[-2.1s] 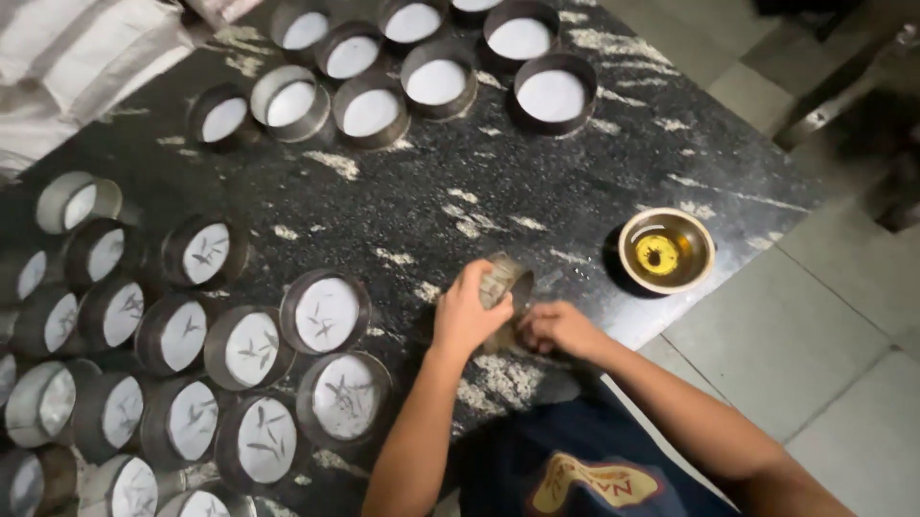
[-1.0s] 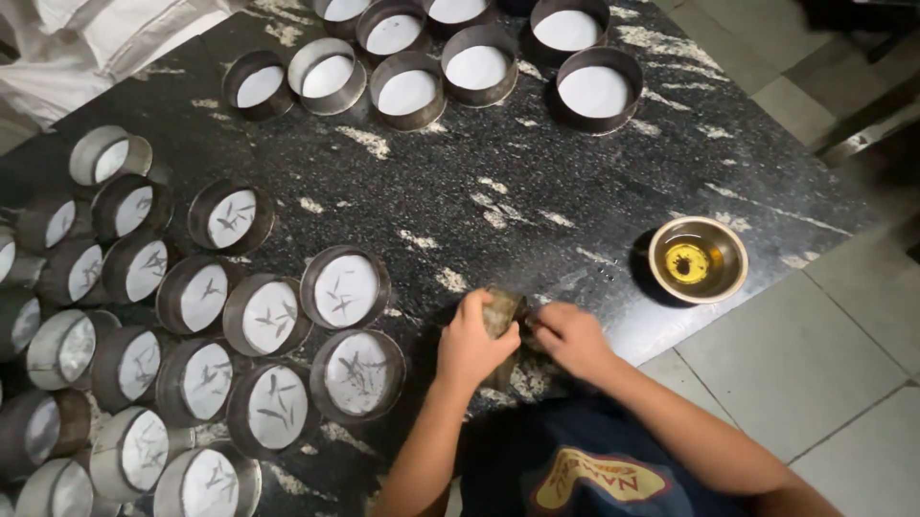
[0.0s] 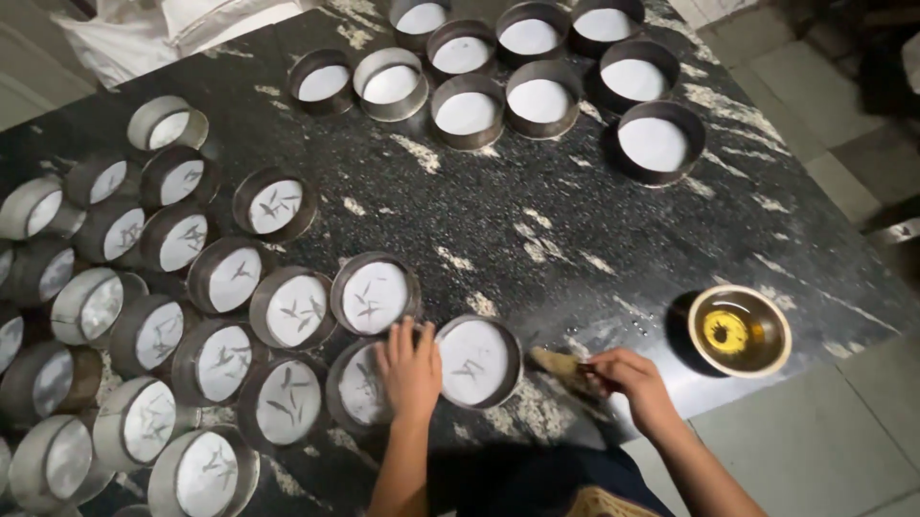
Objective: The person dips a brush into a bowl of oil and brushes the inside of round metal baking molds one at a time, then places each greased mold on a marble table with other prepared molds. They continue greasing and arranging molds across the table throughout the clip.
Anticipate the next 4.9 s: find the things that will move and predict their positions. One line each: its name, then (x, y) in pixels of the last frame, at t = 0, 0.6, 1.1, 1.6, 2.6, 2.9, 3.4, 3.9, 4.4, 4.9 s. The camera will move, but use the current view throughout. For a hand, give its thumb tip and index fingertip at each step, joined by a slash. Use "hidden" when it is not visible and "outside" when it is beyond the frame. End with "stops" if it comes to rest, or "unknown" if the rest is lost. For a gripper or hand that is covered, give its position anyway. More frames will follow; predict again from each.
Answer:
wooden pastry brush: (569, 368) (635, 336) (678, 372) (715, 403) (728, 361) (724, 360) (746, 354) (588, 369) (585, 373) (592, 367)
gray metal mold with paper liner: (467, 111) (467, 111) (467, 111) (469, 197) (513, 261) (505, 257) (564, 315) (594, 334) (578, 348) (568, 353)
shiny silver mold with paper liner: (390, 83) (390, 83) (390, 83) (390, 155) (448, 215) stops
dark metal mold with speckled paper liner: (461, 52) (461, 52) (461, 52) (478, 122) (526, 172) stops
dark metal mold with paper liner: (322, 82) (322, 82) (322, 82) (370, 97) (425, 144) stops
gray metal mold with paper liner: (420, 16) (420, 16) (420, 16) (442, 65) (494, 109) stops
gray metal mold with paper liner: (542, 99) (542, 99) (542, 99) (551, 148) (612, 159) stops
left hand: (435, 349)/(429, 331) (340, 217)/(326, 205) (411, 1)/outside (460, 90)/(441, 80) (519, 300)/(498, 305) (491, 279)/(471, 294) (555, 292)/(535, 277) (619, 329)/(610, 294) (601, 348)/(584, 304) (581, 360)/(560, 318)
right hand: (604, 371)/(590, 368) (675, 351)/(668, 347) unknown

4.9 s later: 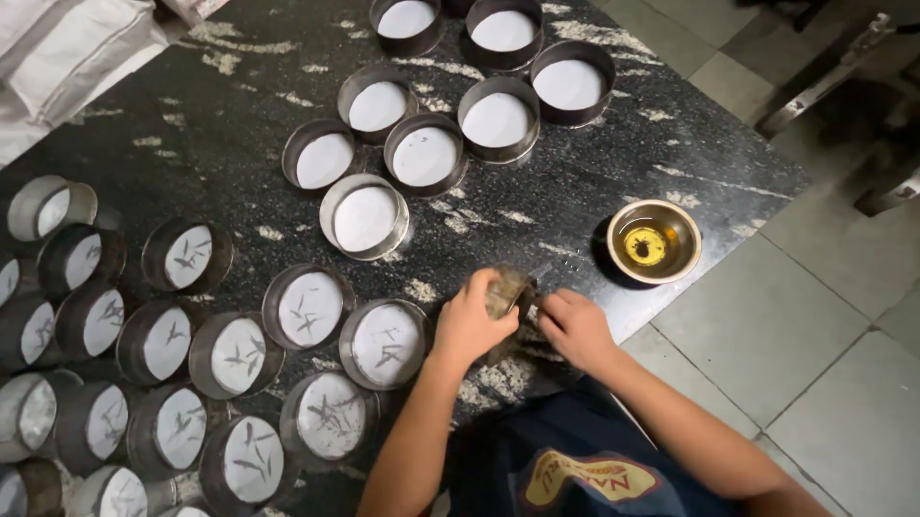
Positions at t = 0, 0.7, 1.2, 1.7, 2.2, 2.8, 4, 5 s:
wooden pastry brush: (532, 313) (516, 331) (513, 312) (511, 333) (534, 315) (571, 305) (629, 270) (633, 264)
gray metal mold with paper liner: (385, 345) (385, 345) (385, 345) (385, 345) (374, 345) (349, 329) (280, 312) (280, 312)
gray metal mold with paper liner: (506, 309) (495, 314) (484, 323) (485, 317) (485, 333) (416, 265) (365, 291) (365, 291)
shiny silver mold with paper liner: (364, 217) (364, 217) (364, 217) (364, 217) (364, 217) (364, 217) (329, 213) (504, 260)
metal mold with oil-streaked paper liner: (308, 307) (308, 307) (308, 307) (308, 307) (308, 307) (275, 294) (234, 255) (234, 255)
left hand: (515, 311)/(487, 281) (507, 306)/(481, 270) (494, 317)/(455, 283) (497, 348)/(468, 309) (440, 331)/(431, 315) (391, 290)/(336, 284) (305, 227)/(309, 243) (509, 260)/(492, 228)
right hand: (542, 321)/(539, 312) (528, 326)/(531, 322) (521, 330)/(517, 321) (525, 334)/(522, 338) (567, 319)/(557, 321) (602, 305)/(593, 302) (651, 297)/(648, 288) (646, 286)/(649, 275)

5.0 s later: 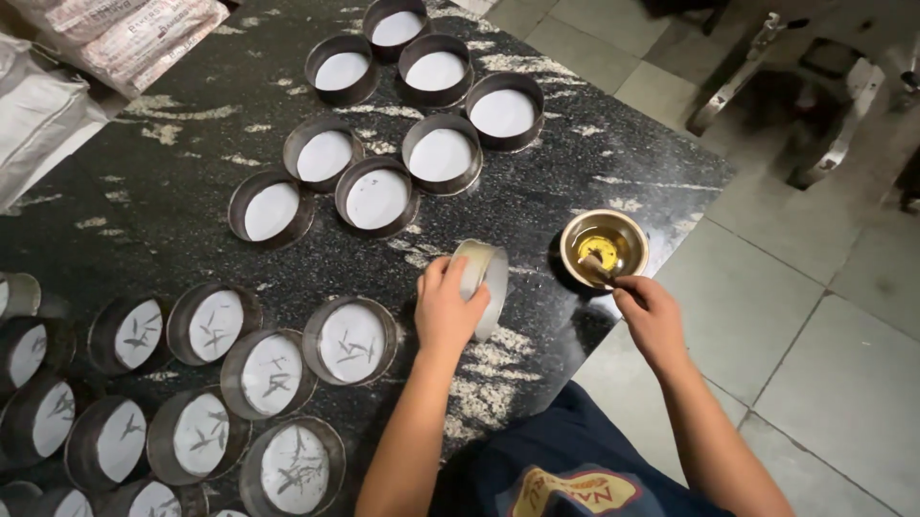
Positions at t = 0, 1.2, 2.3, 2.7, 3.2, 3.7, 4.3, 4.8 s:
wooden pastry brush: (604, 273) (486, 347) (485, 346) (485, 345) (484, 329) (488, 398) (531, 303) (580, 266)
gray metal mold with paper liner: (269, 373) (269, 373) (269, 373) (269, 373) (269, 373) (269, 373) (230, 347) (217, 338)
gray metal mold with paper liner: (349, 340) (349, 340) (349, 340) (349, 340) (349, 340) (349, 340) (309, 293) (271, 271)
shiny silver mold with paper liner: (479, 287) (463, 315) (445, 348) (441, 329) (436, 343) (432, 398) (327, 380) (301, 345)
left hand: (483, 285)/(463, 256) (479, 308)/(460, 281) (464, 327)/(442, 299) (463, 345)/(441, 309) (467, 348)/(441, 317) (419, 381)/(402, 366) (325, 337)/(311, 322) (342, 245)/(342, 258)
right hand: (619, 292)/(620, 282) (502, 338)/(493, 338) (492, 341)/(490, 328) (499, 333)/(496, 331) (492, 337)/(491, 330) (507, 381)/(504, 388) (565, 300)/(554, 302) (611, 286)/(610, 280)

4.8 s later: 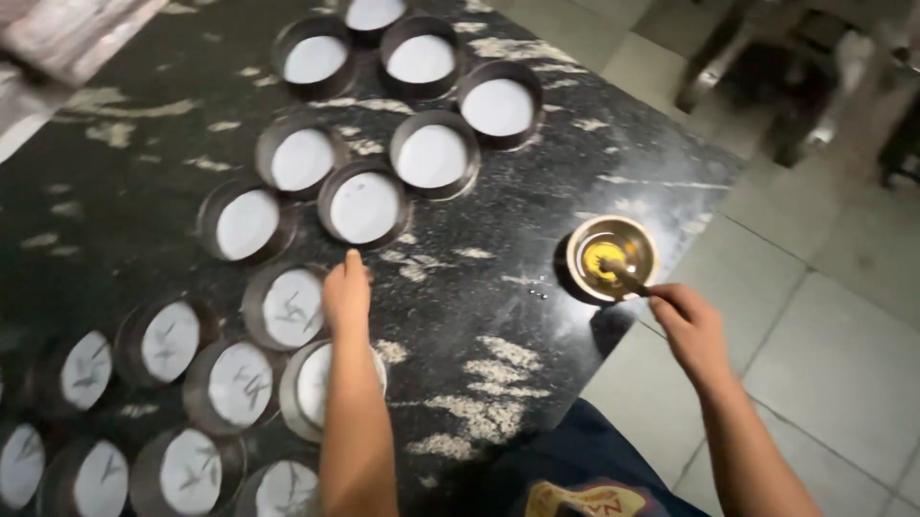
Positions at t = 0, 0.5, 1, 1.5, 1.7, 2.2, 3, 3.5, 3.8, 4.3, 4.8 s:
wooden pastry brush: (627, 279) (623, 290) (621, 276) (512, 325) (512, 330) (511, 341) (510, 362) (506, 336) (501, 349) (500, 370) (514, 370)
dark metal mold with speckled paper liner: (362, 204) (403, 253) (496, 323) (528, 310) (522, 330) (503, 354) (499, 356) (485, 367) (479, 385) (466, 379) (464, 409)
left hand: (354, 253)/(352, 266) (393, 283)/(409, 302) (455, 304)/(434, 314) (517, 289)/(493, 258) (503, 319)/(486, 286) (504, 343)/(479, 313) (505, 366)/(474, 321) (494, 363)/(463, 329) (488, 380)/(449, 365) (481, 401)/(438, 367) (422, 398)/(412, 378)
right hand: (664, 301)/(659, 293) (639, 306)/(634, 294) (639, 296)/(636, 286) (532, 315)/(528, 311) (537, 308)/(534, 300) (528, 365)/(514, 369) (524, 352)/(523, 351) (519, 348)/(512, 349) (516, 362)/(511, 356) (511, 363)/(515, 370) (542, 352)/(535, 359)

